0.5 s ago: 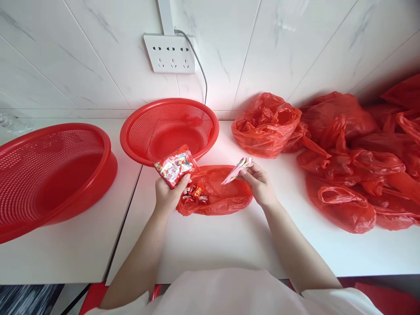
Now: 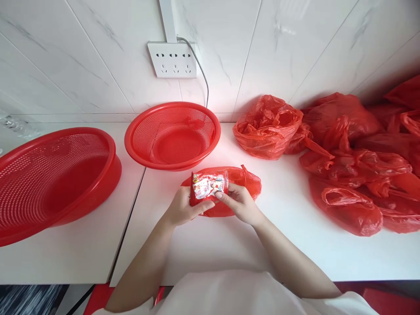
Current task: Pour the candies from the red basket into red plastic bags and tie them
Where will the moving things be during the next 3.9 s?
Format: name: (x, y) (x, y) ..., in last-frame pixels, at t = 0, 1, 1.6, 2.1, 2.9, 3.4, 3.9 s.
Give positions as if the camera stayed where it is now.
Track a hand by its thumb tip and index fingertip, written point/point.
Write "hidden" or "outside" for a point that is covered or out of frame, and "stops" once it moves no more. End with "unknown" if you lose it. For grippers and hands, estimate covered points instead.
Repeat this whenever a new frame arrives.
red and white snack packet: (209, 186) (225, 183) (230, 199) stops
small pink and white candy packet: (210, 185) (218, 184) (211, 196) (216, 191) (223, 187) (214, 192) (214, 192)
left hand: (211, 201)/(206, 205) (194, 190)/(185, 185) (185, 206)/(180, 213) (193, 198)/(187, 183) (218, 199)/(217, 192) (194, 211)/(182, 208) (185, 191)/(182, 189)
right hand: (218, 194)/(209, 192) (230, 186)/(227, 189) (221, 192)/(213, 185) (216, 190)/(220, 185) (224, 179)/(231, 183) (231, 171)/(227, 160) (245, 162)/(241, 159)

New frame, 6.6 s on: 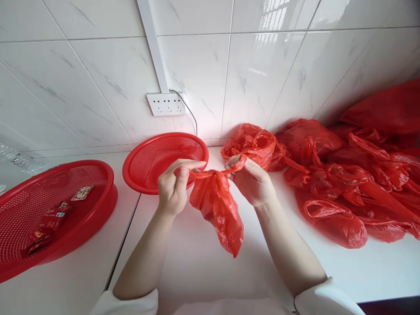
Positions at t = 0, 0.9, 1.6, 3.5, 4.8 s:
red plastic bag: (218, 207) (247, 209) (281, 176) hidden hidden
red plastic bag: hidden hidden hidden (265, 94) (218, 181)
left hand: (186, 168)/(202, 172) (210, 192)/(205, 191) (212, 187)/(206, 193) (208, 184)/(206, 188) (197, 170)/(195, 171)
right hand: (239, 159)/(234, 170) (286, 171)/(274, 164) (307, 188)/(291, 162) (267, 119)/(263, 133) (278, 171)/(269, 171)

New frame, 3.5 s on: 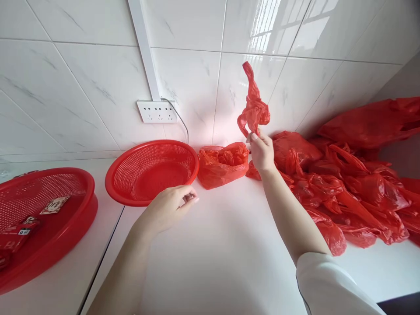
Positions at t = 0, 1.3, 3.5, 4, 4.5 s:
red plastic bag: (253, 109) (209, 193) (189, 224) (189, 224) (192, 238)
large red basket: (38, 223) (38, 223) outside outside (2, 234)
left hand: (198, 197)/(196, 200) (187, 183)/(186, 183) (144, 212)/(129, 200) unknown
right hand: (256, 134)/(252, 146) (267, 185)/(258, 183) (62, 258)/(59, 264) (57, 260)/(36, 257) (203, 239)/(205, 243)

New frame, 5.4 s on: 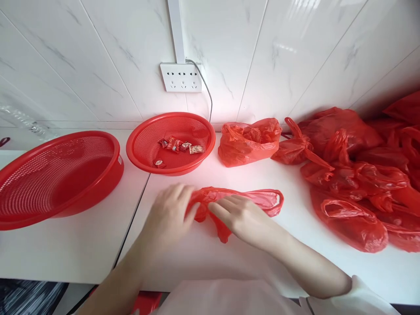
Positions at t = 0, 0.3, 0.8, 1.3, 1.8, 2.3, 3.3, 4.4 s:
red plastic bag: (223, 206) (209, 211) (206, 204) (209, 211) (208, 207) stops
small red basket: (171, 143) (171, 143) (171, 143) (171, 143) (171, 143) (171, 143) (191, 138) (188, 135)
beige patterned candy packet: (196, 150) (196, 150) (196, 150) (196, 150) (196, 150) (196, 150) (213, 166) (214, 159)
red and orange snack packet: (175, 144) (175, 144) (175, 144) (175, 144) (175, 144) (175, 144) (193, 162) (189, 166)
dark red and silver candy: hidden hidden hidden hidden hidden hidden (173, 154) (179, 165)
left hand: (195, 203)/(197, 191) (193, 217)/(202, 216) (189, 213)/(189, 219) (191, 221)/(201, 213) (200, 204)/(202, 198) (196, 215)/(198, 189) (185, 187)/(193, 182) (186, 185)/(193, 178)
right hand: (221, 212)/(217, 215) (214, 221)/(212, 206) (234, 200)/(237, 208) (215, 203)/(211, 207) (220, 197)/(211, 199) (227, 214)/(214, 185) (219, 161)/(214, 159) (212, 155)/(204, 156)

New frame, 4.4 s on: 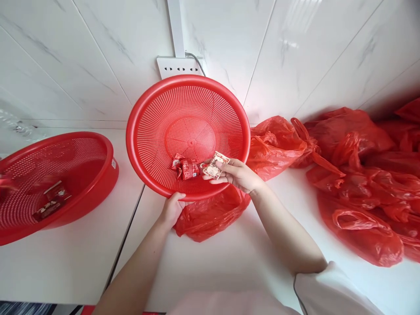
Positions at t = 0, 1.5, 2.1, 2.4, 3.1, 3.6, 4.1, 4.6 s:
small red basket: (188, 138) (207, 134) (197, 131) (195, 131) (189, 128) (189, 129) (191, 129) (187, 127)
beige patterned candy packet: (217, 164) (218, 205) stops
red and orange snack packet: (189, 169) (204, 169) (213, 170) (216, 165) (211, 167) (215, 169) (217, 168) (214, 178)
dark red and silver candy: (178, 171) (192, 181) (193, 177) (192, 177) (190, 176) stops
left hand: (186, 194)/(194, 185) (195, 200)/(200, 190) (192, 196)/(196, 182) (190, 195)/(195, 182) (189, 194)/(192, 179) stops
right hand: (216, 163)/(206, 163) (202, 175)/(200, 164) (211, 163)/(206, 164) (212, 164)/(207, 163) (208, 176)/(203, 173) (207, 181)/(205, 168) (208, 179)/(205, 170) (210, 195)/(205, 188)

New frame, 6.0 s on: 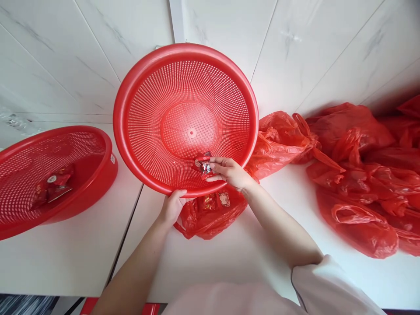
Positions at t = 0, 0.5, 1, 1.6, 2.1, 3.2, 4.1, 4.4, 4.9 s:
small red basket: (186, 122) (178, 119) (207, 131) (182, 121) (173, 120) (184, 121) (199, 128) (195, 131) (190, 127)
dark red and silver candy: (206, 169) (226, 204) stops
red candy with white circle: hidden (195, 161) (210, 170) (216, 158) (216, 193) (219, 199) stops
dark red candy packet: hidden (203, 156) (202, 158) (200, 159) (196, 158) (200, 160) (205, 167) (210, 178) (215, 212)
left hand: (187, 188)/(192, 174) (184, 186)/(186, 170) (196, 195)/(203, 181) (184, 187)/(189, 173) (180, 185)/(184, 171) (184, 187)/(191, 175) (192, 192)/(198, 177) (190, 190)/(196, 176) (188, 189)/(196, 180)
right hand: (209, 165)/(203, 162) (226, 177)/(220, 179) (210, 173)/(206, 173) (217, 161)/(218, 154) (220, 192)/(217, 194) (210, 179)/(201, 161) (205, 179)/(201, 167) (209, 180)/(201, 179) (205, 184)/(203, 184)

